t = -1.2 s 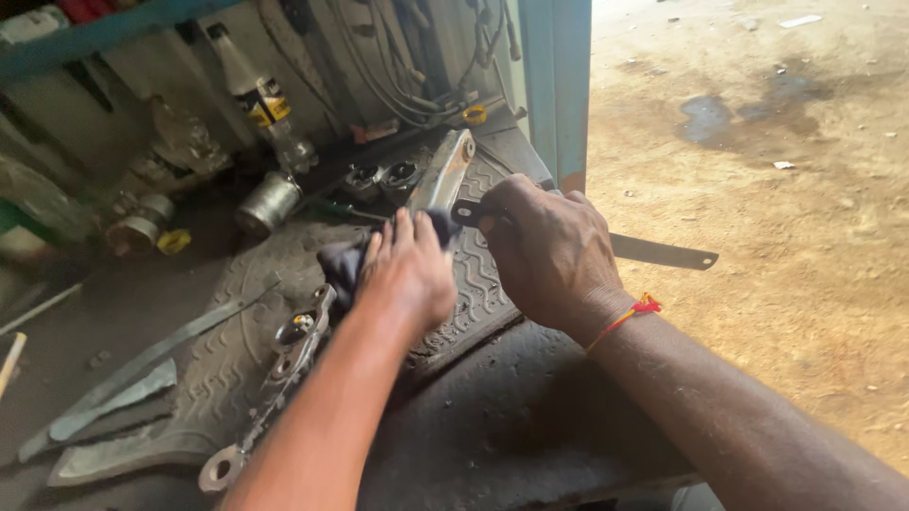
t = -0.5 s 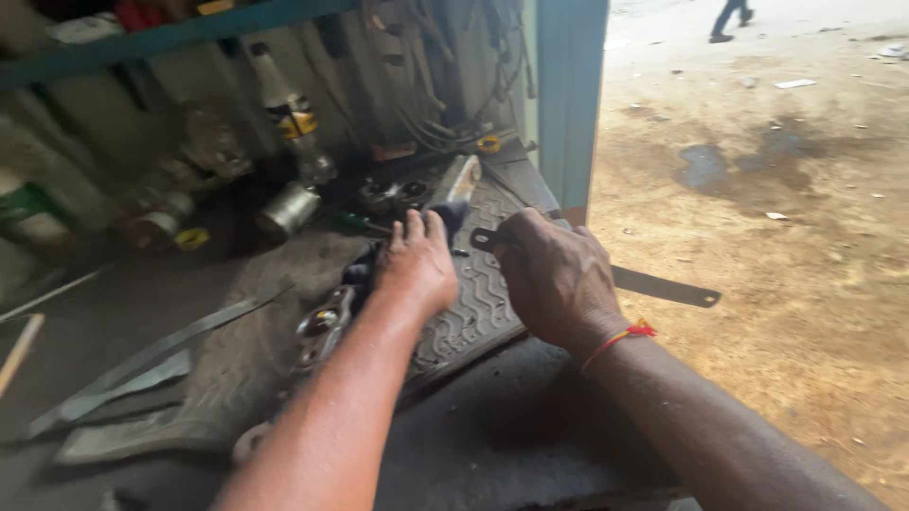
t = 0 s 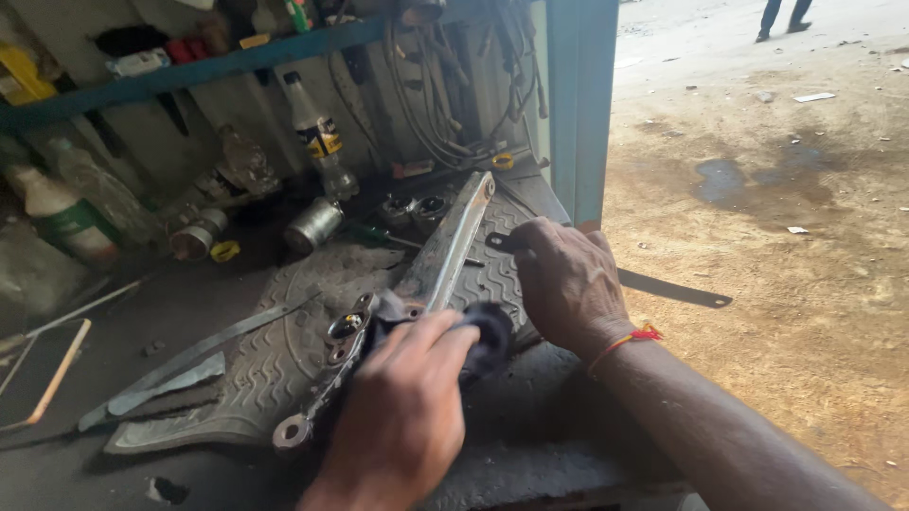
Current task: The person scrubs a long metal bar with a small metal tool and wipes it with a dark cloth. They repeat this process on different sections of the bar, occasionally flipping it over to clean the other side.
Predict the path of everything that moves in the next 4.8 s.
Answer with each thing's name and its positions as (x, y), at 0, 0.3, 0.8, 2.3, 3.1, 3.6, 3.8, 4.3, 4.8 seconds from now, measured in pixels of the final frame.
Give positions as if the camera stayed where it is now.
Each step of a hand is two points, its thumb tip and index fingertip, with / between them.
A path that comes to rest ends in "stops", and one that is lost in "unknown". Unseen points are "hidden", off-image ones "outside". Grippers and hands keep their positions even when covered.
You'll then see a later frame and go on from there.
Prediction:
flat metal saw blade: (625, 278) (453, 260) hidden hidden hidden hidden hidden hidden hidden
dark cloth: (476, 338) hidden hidden hidden (403, 339) (513, 315) (573, 277) (561, 250) (566, 183)
long metal bar with jointed link: (433, 277) (433, 277) (433, 277) (360, 255) (381, 258) (401, 252) (411, 242) (434, 244) (428, 244)
left hand: (440, 375)/(460, 345) (360, 459)/(358, 410) (375, 479)/(314, 404) (232, 258)/(223, 245) (248, 264)/(242, 268) (279, 268)/(278, 268) (293, 270)/(292, 269) (350, 306)/(341, 292) (355, 307)/(348, 288)
right hand: (521, 252)/(515, 242) (480, 270)/(454, 259) (200, 312)/(163, 288) (292, 392)/(266, 364) (435, 335)/(389, 326) (552, 300)/(513, 299) (596, 260)/(555, 269) (577, 226)/(550, 226) (580, 189)/(559, 186)

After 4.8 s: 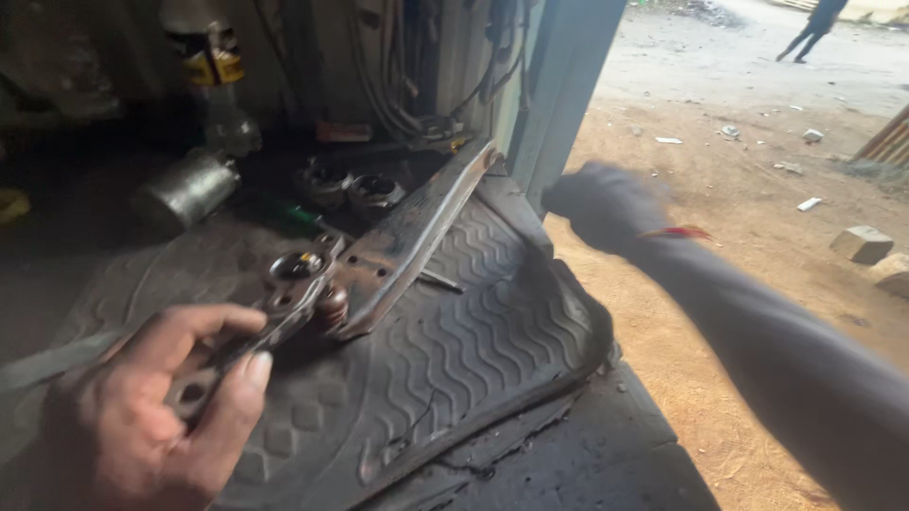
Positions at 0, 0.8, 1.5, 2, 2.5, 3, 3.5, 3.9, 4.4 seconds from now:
dark cloth: (554, 199) (694, 345) outside (462, 464) (714, 372) (710, 372) (367, 481) (685, 283) (412, 362)
wavy-patterned rubber mat: (348, 390) (348, 390) (232, 382) (275, 373) (360, 359) (306, 383) (421, 292) (443, 315) (327, 395)
left hand: (264, 359)/(251, 322) (317, 479)/(268, 385) (134, 398)/(108, 396) (121, 364)/(108, 367) outside/(356, 407) (482, 443)/(464, 414) (379, 294)/(347, 314) (441, 364)/(418, 382) (323, 300)/(273, 242)
right hand: (571, 208)/(543, 200) (633, 302)/(596, 285) outside (566, 452)/(464, 447) (707, 330)/(679, 318) (710, 400)/(699, 360) outside (681, 286)/(654, 280) (469, 385)/(415, 358)

